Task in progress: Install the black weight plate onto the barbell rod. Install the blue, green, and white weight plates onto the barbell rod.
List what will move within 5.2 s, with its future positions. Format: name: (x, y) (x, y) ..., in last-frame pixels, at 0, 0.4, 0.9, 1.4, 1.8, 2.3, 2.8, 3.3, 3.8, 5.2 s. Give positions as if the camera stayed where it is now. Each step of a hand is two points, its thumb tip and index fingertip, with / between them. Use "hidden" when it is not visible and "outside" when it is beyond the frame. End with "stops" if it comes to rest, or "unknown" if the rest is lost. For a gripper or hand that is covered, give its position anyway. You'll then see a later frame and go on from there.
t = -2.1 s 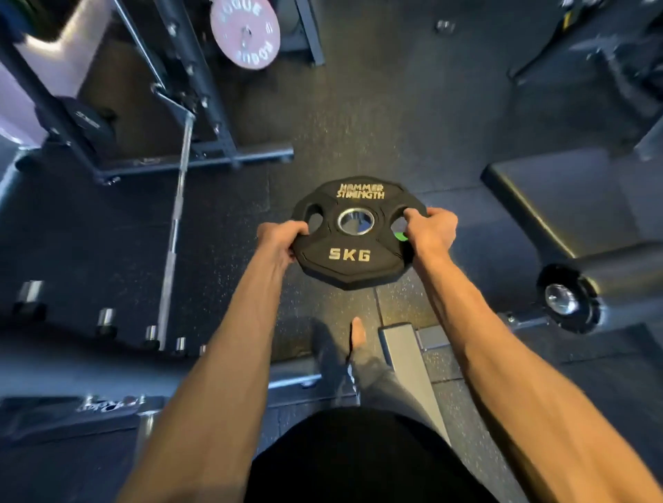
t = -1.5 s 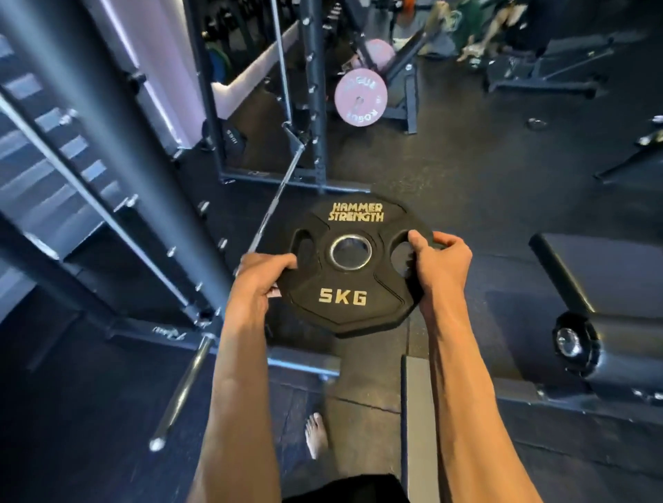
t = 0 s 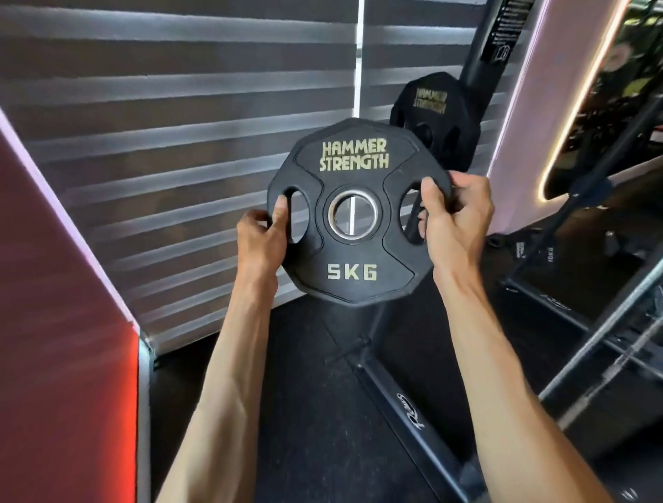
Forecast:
black 5 kg Hammer Strength plate: (354, 213) (355, 170) (374, 156) (405, 151) (423, 145) (427, 141) (414, 146) hidden hidden hidden
left hand: (283, 193)/(283, 214) (298, 150)/(300, 162) (318, 137)/(324, 146) (348, 129)/(351, 135) (371, 137)/(375, 141) (370, 147)/(375, 153) (432, 310)/(435, 320) outside outside outside
right hand: (428, 181)/(445, 177) (396, 131)/(411, 124) (391, 120)/(403, 113) (420, 133)/(440, 126) (430, 106)/(451, 103) (427, 117)/(457, 106) (491, 337)/(501, 350) outside outside outside

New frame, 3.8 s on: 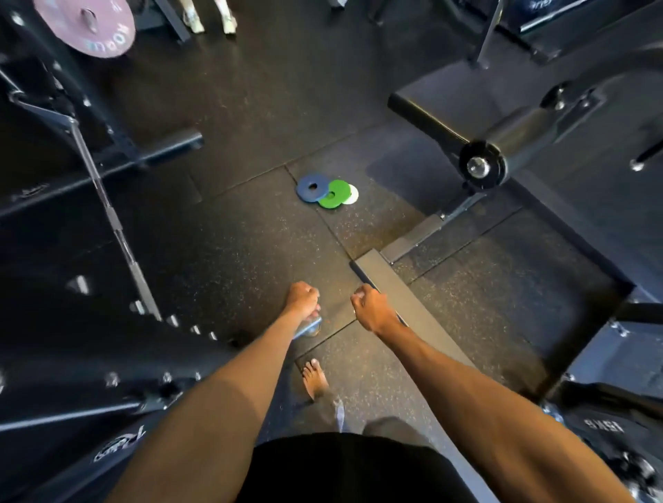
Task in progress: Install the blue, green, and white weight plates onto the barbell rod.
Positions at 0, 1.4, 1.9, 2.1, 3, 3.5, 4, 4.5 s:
blue Rogue weight plate: (313, 188) (313, 188) (313, 188) (312, 185) (294, 169) (278, 184) (303, 245) (301, 401)
green Rogue weight plate: (330, 197) (330, 197) (330, 197) (331, 195) (310, 178) (335, 170) (349, 233) (346, 352)
left hand: (312, 292)/(318, 297) (320, 189)/(320, 192) (316, 202)/(315, 184) (315, 201)/(317, 181) (295, 169)/(296, 169) (285, 174)/(283, 174) (283, 214)/(284, 232) (267, 433)/(286, 417)
right hand: (355, 295)/(356, 300) (331, 195)/(331, 194) (334, 205)/(331, 197) (334, 202)/(331, 196) (313, 169)/(318, 170) (310, 159)/(329, 166) (319, 207)/(323, 225) (298, 356)/(298, 365)

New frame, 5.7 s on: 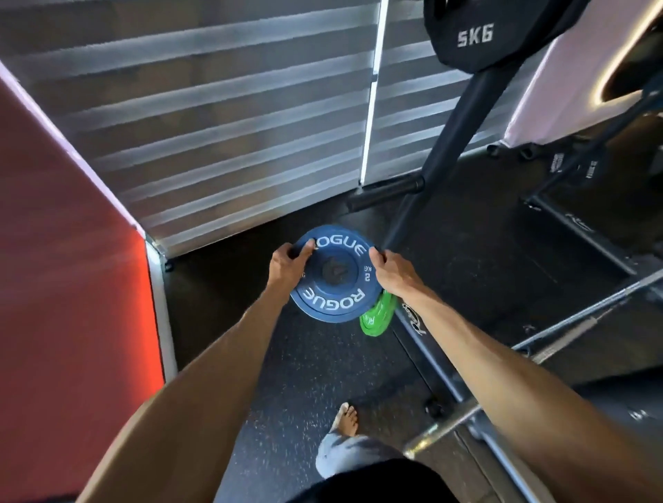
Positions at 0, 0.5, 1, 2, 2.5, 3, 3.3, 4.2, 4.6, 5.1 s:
blue Rogue weight plate: (335, 273) (333, 218) (341, 199) (373, 187) (402, 177) stops
green Rogue weight plate: (378, 314) (358, 259) (345, 235) (371, 227) (403, 221) (372, 237) (327, 247) (345, 190) (363, 185) (394, 175)
left hand: (313, 243)/(307, 259) (325, 189)/(319, 202) (340, 186)/(339, 187) (365, 177)/(379, 166) (392, 169)/(407, 156) (358, 195)/(358, 194) (322, 228)/(328, 230) (347, 186)/(345, 178) (359, 183)/(362, 176) (393, 174)/(397, 163)
right hand: (372, 249)/(380, 263) (365, 208)/(371, 224) (369, 202)/(368, 216) (391, 208)/(393, 217) (422, 199)/(423, 207) (383, 223)/(388, 238) (338, 233)/(341, 247) (366, 192)/(365, 200) (372, 196)/(378, 198) (405, 183)/(415, 188)

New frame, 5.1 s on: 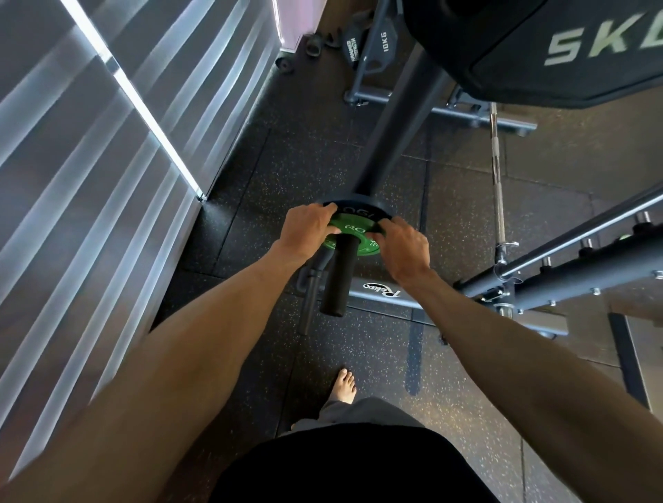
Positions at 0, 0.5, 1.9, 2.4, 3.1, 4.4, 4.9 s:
left hand: (338, 229)/(328, 210) (356, 253)/(347, 242) outside outside outside (646, 252)/(647, 246) (632, 257)/(634, 248)
right hand: (370, 233)/(379, 227) (407, 284)/(416, 282) outside outside outside outside/(661, 265) (653, 267)/(652, 265)

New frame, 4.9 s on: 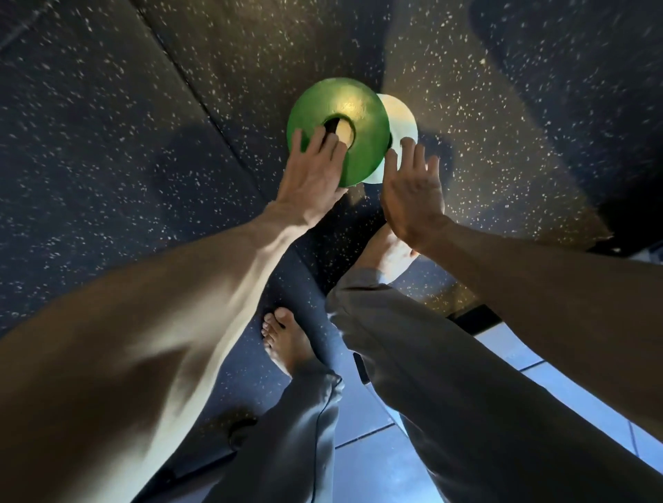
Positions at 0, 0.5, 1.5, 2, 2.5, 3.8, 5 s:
green Rogue weight plate: (338, 132) (258, 174) hidden hidden hidden outside outside
small white Rogue weight plate: (392, 135) (366, 153) hidden hidden hidden outside outside
left hand: (341, 190)/(336, 147) (293, 211)/(267, 179) unknown
right hand: (403, 185)/(403, 168) (358, 198)/(375, 170) unknown

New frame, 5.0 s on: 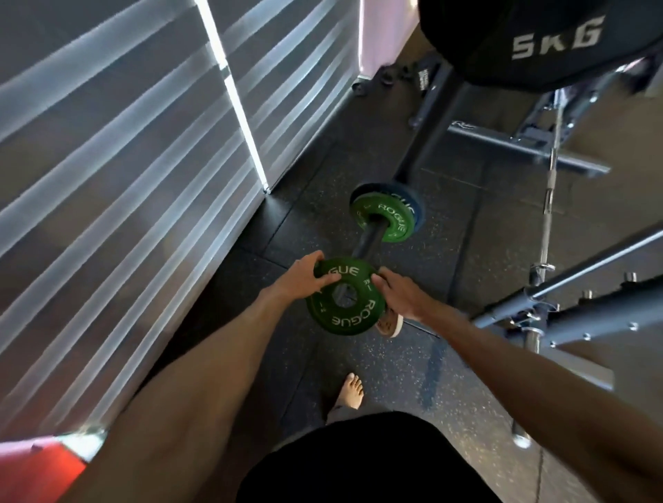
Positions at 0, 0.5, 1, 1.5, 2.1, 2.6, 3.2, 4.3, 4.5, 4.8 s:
green Rogue weight plate: (345, 296) (354, 262) (371, 227) (372, 212) stops
small white Rogue weight plate: (391, 322) (392, 296) (400, 277) (396, 284) (331, 287) (351, 264) (372, 220) (352, 220) stops
left hand: (338, 275)/(327, 268) (348, 256)/(340, 245) (355, 235)/(356, 213) (350, 226)/(339, 204) (311, 291)/(317, 280) (339, 261)/(337, 247) (366, 215)/(347, 205) (362, 100)/(357, 118) outside outside
right hand: (372, 274)/(374, 289) (379, 264)/(385, 268) (397, 240)/(407, 249) (403, 274)/(409, 256) (340, 281)/(343, 283) (367, 267)/(368, 267) (392, 223)/(409, 235) (371, 137)/(379, 150) (355, 12)/(366, 34) outside

